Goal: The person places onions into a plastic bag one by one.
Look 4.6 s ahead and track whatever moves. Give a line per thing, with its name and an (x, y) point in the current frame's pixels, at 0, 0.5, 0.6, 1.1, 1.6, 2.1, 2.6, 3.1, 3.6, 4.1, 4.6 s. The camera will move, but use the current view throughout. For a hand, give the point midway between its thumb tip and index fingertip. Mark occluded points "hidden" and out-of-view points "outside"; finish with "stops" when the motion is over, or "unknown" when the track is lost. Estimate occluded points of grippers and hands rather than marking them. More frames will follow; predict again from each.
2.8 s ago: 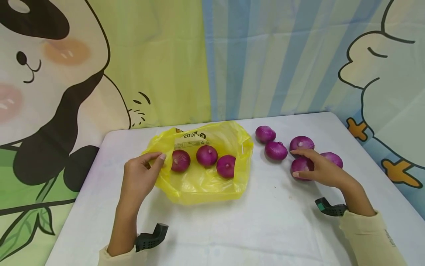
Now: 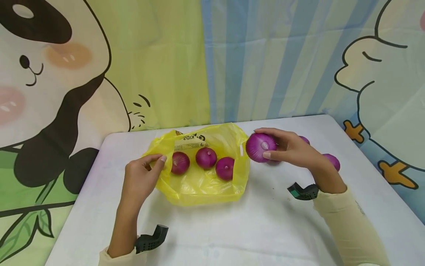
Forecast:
purple onion: (261, 147) (243, 142) (239, 142) (216, 141) (195, 148) (190, 159) (192, 163) (196, 167) (192, 184) stops
right hand: (258, 145) (240, 140) (235, 139) (210, 137) (187, 145) (181, 158) (183, 161) (187, 163) (189, 163) (196, 160) (209, 157)

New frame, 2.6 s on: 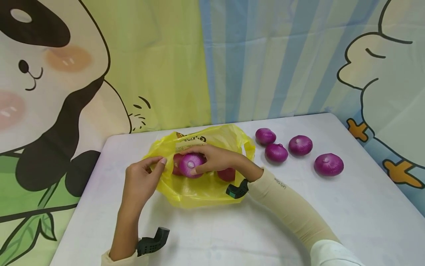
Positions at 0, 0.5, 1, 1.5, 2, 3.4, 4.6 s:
purple onion: (193, 165) (197, 169) (193, 186) stops
right hand: (184, 163) (187, 165) (190, 165) (196, 162) (210, 159) (247, 139) (272, 145)

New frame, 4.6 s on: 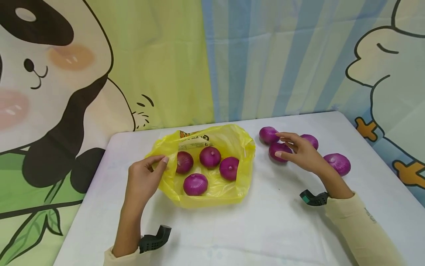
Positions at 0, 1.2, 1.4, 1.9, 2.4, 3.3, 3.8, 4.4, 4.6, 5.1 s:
purple onion: (280, 152) (278, 152) (278, 152) (276, 146) (272, 138) (256, 132) (227, 140) (197, 152) (192, 154) (199, 146)
right hand: (276, 144) (273, 153) (273, 152) (272, 147) (268, 139) (254, 133) (223, 142) (191, 154) (185, 154) (190, 150)

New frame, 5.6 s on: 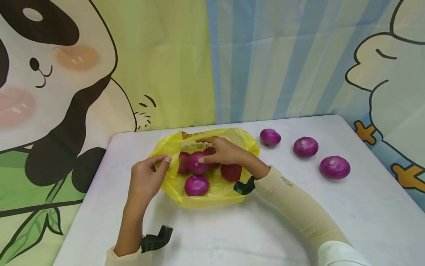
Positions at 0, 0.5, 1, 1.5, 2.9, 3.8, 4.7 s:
purple onion: (199, 163) (201, 172) stops
right hand: (196, 151) (198, 149) (198, 148) (201, 148) (237, 116) (264, 114) (273, 120)

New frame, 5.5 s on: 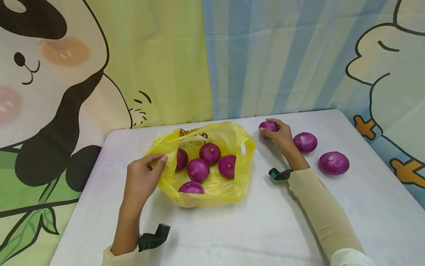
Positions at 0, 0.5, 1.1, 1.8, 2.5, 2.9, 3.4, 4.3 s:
purple onion: (268, 129) (268, 125) (265, 119) (256, 109) (242, 106) (235, 107) (221, 113) (199, 149)
right hand: (263, 124) (262, 121) (259, 115) (249, 105) (236, 103) (228, 104) (214, 112) (192, 151)

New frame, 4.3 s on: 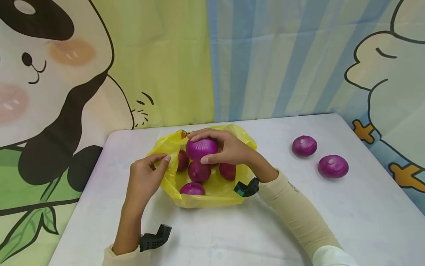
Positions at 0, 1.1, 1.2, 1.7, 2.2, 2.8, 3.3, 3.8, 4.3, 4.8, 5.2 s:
purple onion: (202, 149) (200, 147) (200, 148) (193, 147) stops
right hand: (194, 151) (191, 148) (190, 149) (193, 149) (192, 151) (206, 158) (221, 156) (238, 154) (256, 148) (272, 148) (296, 144)

